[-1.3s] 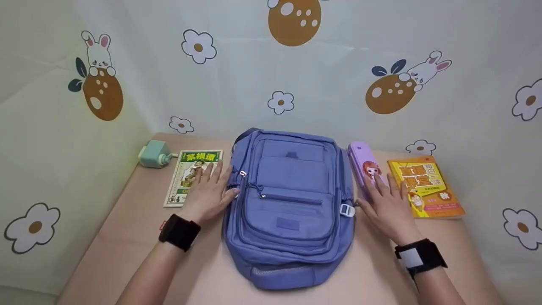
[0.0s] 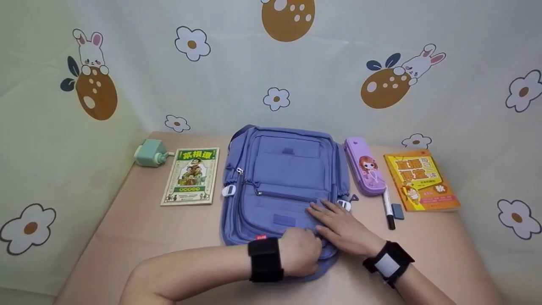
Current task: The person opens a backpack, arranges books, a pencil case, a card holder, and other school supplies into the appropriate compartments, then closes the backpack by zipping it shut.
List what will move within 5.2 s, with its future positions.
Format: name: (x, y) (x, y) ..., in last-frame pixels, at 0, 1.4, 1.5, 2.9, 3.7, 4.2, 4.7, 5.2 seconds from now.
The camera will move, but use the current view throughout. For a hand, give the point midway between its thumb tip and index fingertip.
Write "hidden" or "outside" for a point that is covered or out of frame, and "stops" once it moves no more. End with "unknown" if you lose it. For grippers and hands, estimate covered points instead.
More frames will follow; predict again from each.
left hand: (311, 257) (324, 234) (324, 234) (316, 247) (314, 241) (304, 253) (294, 250) (296, 248)
right hand: (310, 219) (347, 205) (347, 205) (351, 231) (352, 242) (352, 245) (351, 246) (348, 251)

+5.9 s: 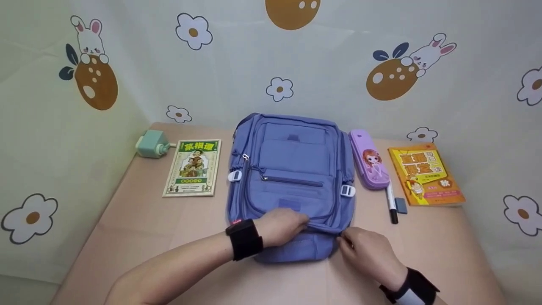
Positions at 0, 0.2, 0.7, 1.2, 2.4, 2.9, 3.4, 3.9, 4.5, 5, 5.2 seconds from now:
left hand: (301, 231) (301, 231) (292, 235) (277, 230) (274, 232) (275, 232) (278, 229) (287, 251) (278, 246) (258, 247) (247, 246)
right hand: (340, 246) (331, 250) (330, 249) (330, 251) (291, 249) (307, 235) (304, 235) (304, 235) (294, 236) stops

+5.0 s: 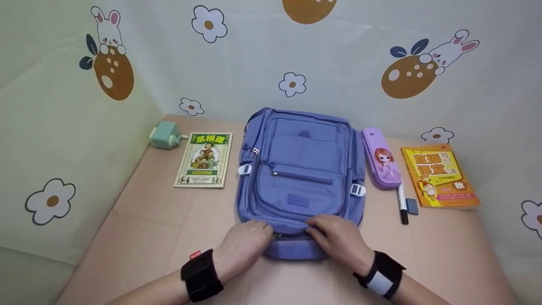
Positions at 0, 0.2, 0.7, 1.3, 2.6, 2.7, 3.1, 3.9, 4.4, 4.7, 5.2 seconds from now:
left hand: (266, 240) (255, 239) (250, 239) (250, 239) (230, 218) (231, 218) (230, 219) (227, 214) (226, 199) stops
right hand: (303, 230) (303, 230) (295, 231) (269, 228) (269, 230) (266, 229) (250, 225) (247, 220) (252, 219) (254, 221) (238, 211)

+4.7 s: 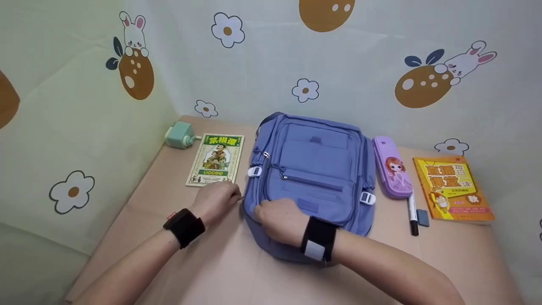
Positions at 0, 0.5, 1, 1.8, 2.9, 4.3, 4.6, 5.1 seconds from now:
left hand: (236, 200) (236, 201) (237, 194) (240, 176) (261, 218) (269, 181) (269, 174) (275, 162)
right hand: (262, 222) (247, 212) (253, 208) (256, 209) (333, 231) (358, 184) (355, 174) (352, 163)

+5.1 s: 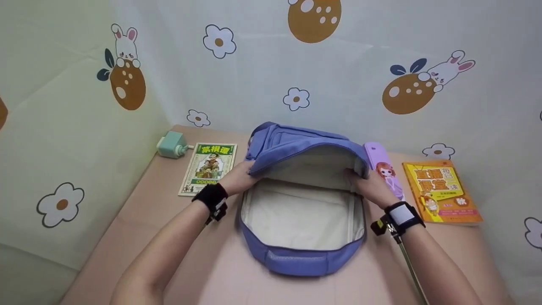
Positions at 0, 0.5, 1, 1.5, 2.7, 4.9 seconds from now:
orange and yellow book: (440, 191) (440, 191) (440, 191) (440, 191) hidden (449, 174)
left hand: (268, 170) (268, 163) stops
right hand: (344, 169) (345, 171) (349, 176) (431, 179) unknown

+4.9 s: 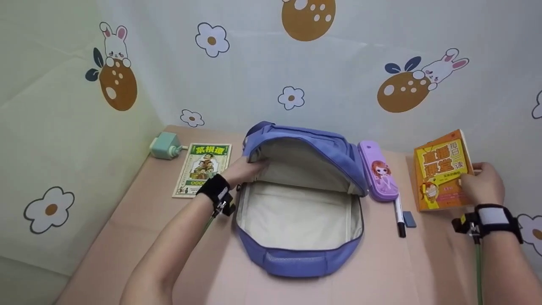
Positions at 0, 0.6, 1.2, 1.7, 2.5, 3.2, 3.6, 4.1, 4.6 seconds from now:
orange and yellow book: (444, 172) (416, 152) (327, 220) (304, 238) (313, 201) (303, 194) stops
right hand: (466, 174) (441, 156) (344, 207) (317, 228) (325, 208) (316, 188) (317, 188) (346, 206) (363, 185)

